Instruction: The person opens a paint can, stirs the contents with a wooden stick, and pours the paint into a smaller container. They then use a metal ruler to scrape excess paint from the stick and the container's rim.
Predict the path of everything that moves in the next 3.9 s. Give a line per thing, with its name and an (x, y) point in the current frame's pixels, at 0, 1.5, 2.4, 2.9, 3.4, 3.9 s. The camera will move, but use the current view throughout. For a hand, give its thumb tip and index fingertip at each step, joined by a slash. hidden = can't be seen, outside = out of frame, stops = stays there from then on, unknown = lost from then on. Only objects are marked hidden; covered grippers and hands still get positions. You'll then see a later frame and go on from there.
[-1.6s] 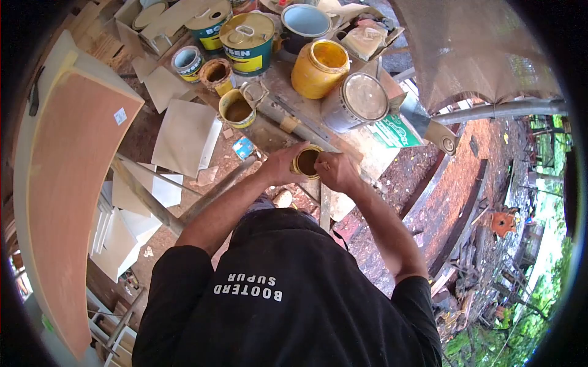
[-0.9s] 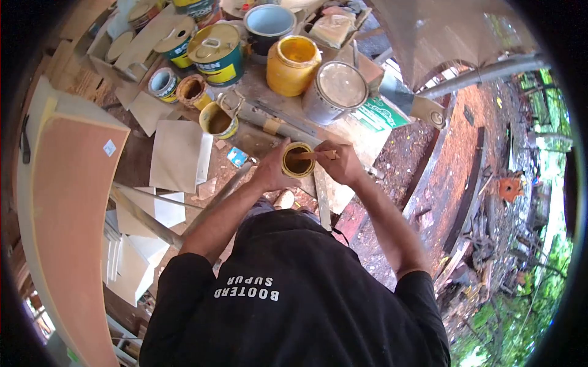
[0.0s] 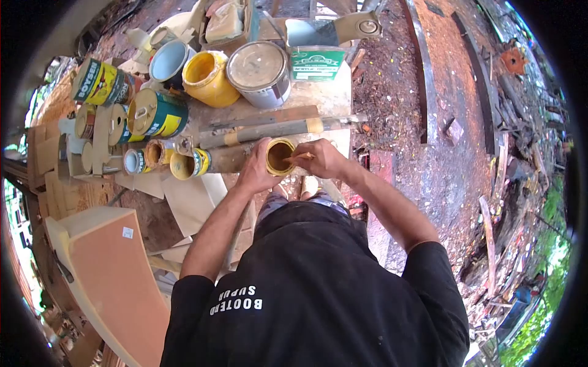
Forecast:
wooden stirring stick: (298, 158) (287, 151) (282, 156) (284, 159) (276, 164) (258, 169)
left hand: (286, 172)/(270, 137) (283, 174)/(266, 141) (281, 174)/(263, 140) (279, 173)/(260, 141) (276, 175)/(254, 142) (269, 178)/(250, 147)
right hand: (296, 164)/(294, 156) (284, 159)/(282, 150) (278, 160)/(276, 154) (283, 165)/(281, 160) (275, 170)/(275, 166) (257, 174)/(256, 168)

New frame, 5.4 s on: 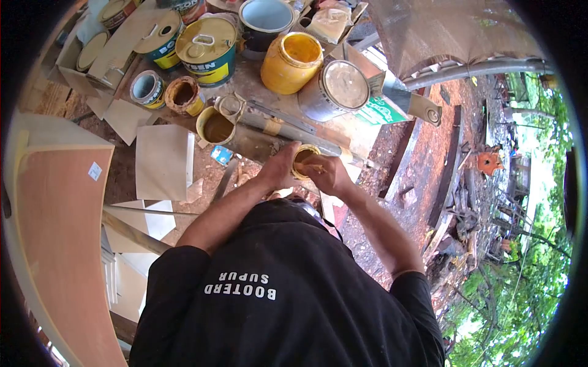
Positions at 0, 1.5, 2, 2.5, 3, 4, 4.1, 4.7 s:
wooden stirring stick: (310, 167) (319, 158) (310, 167) (318, 159) (316, 151) (322, 148) (323, 149) (304, 150)
right hand: (307, 169)/(308, 165) (323, 161)/(322, 155) (313, 167)/(314, 162) (320, 155)/(326, 154) (321, 135)/(321, 135) (325, 121)/(328, 128) (329, 122)/(331, 128) (308, 142)/(309, 139)

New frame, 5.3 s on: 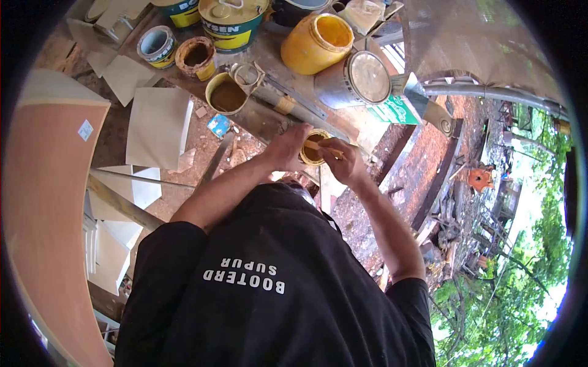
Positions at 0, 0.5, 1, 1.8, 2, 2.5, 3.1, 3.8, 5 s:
wooden stirring stick: (322, 149) (322, 152) (326, 149) (328, 149) (324, 160) (330, 157) (327, 149) (323, 159) (332, 157)
right hand: (322, 152)/(322, 144) (322, 154)/(322, 148) (326, 152)/(327, 146) (327, 151)/(326, 146) (326, 160)/(325, 155) (329, 159)/(329, 153) (326, 153)/(326, 147) (323, 160)/(321, 153) (332, 158)/(332, 155)

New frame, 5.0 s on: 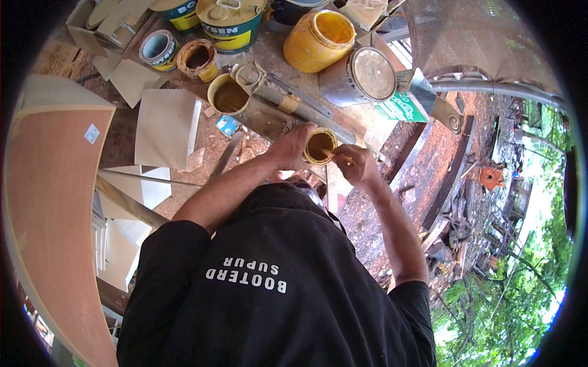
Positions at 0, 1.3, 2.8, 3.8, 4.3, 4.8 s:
right hand: (336, 158)/(335, 154) (333, 155)/(334, 151) (332, 155)/(332, 150) (337, 154)/(335, 149) (325, 164)/(326, 157) (325, 159)/(325, 152)

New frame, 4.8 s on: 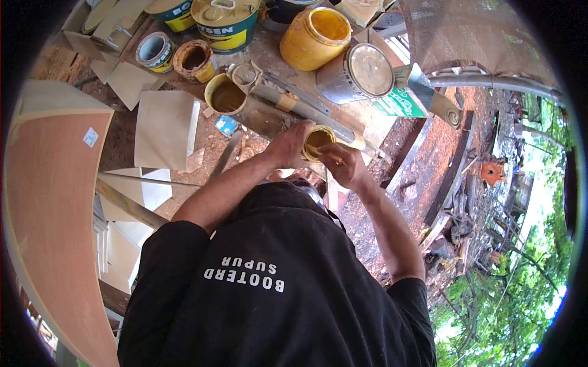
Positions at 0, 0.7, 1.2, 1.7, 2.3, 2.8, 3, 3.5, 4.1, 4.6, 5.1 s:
wooden stirring stick: (324, 155) (329, 157) (329, 158) (328, 156) (330, 154) (329, 157) (335, 147) (333, 150) (325, 157) stops
right hand: (324, 156)/(323, 150) (328, 158)/(328, 152) (326, 160)/(326, 153) (328, 158)/(327, 151) (330, 157)/(328, 151) (328, 159)/(327, 151) (335, 151)/(336, 144) (333, 153)/(332, 145) (324, 159)/(324, 152) stops

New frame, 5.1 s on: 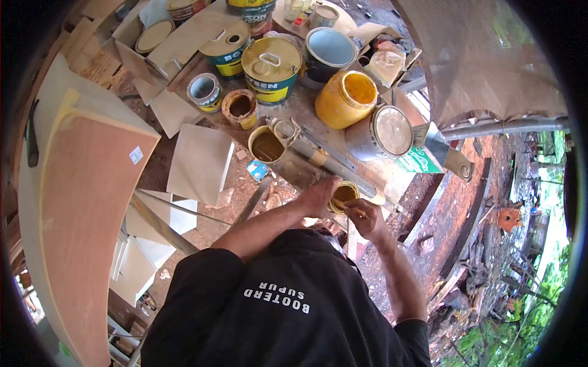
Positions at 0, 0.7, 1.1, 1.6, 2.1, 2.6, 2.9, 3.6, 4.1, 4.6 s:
wooden stirring stick: (348, 209) (349, 209) (352, 200) (352, 208) (355, 199) (356, 203) (357, 204) (357, 204) (357, 204) hidden
green and yellow can with peeled-back lid: (267, 145) (267, 145) (267, 145) (267, 145) (267, 145) (267, 145) (267, 145) (271, 156) (284, 176) (419, 265)
left hand: (338, 214)/(343, 181) (337, 214)/(343, 180) (336, 211)/(341, 179) (339, 213)/(343, 181) (339, 213)/(342, 180) (333, 211)/(327, 176) (277, 181)/(244, 159) (284, 169)/(259, 135) (301, 196)/(266, 138) (391, 291)/(371, 162)
right hand: (349, 211)/(350, 205) (350, 212)/(350, 206) (348, 202)/(349, 197) (351, 210)/(349, 204) (357, 204)/(357, 199) (364, 203)/(368, 201) (358, 220)/(362, 210) (347, 233)/(358, 223) (345, 235)/(354, 225) (345, 237)/(355, 229)

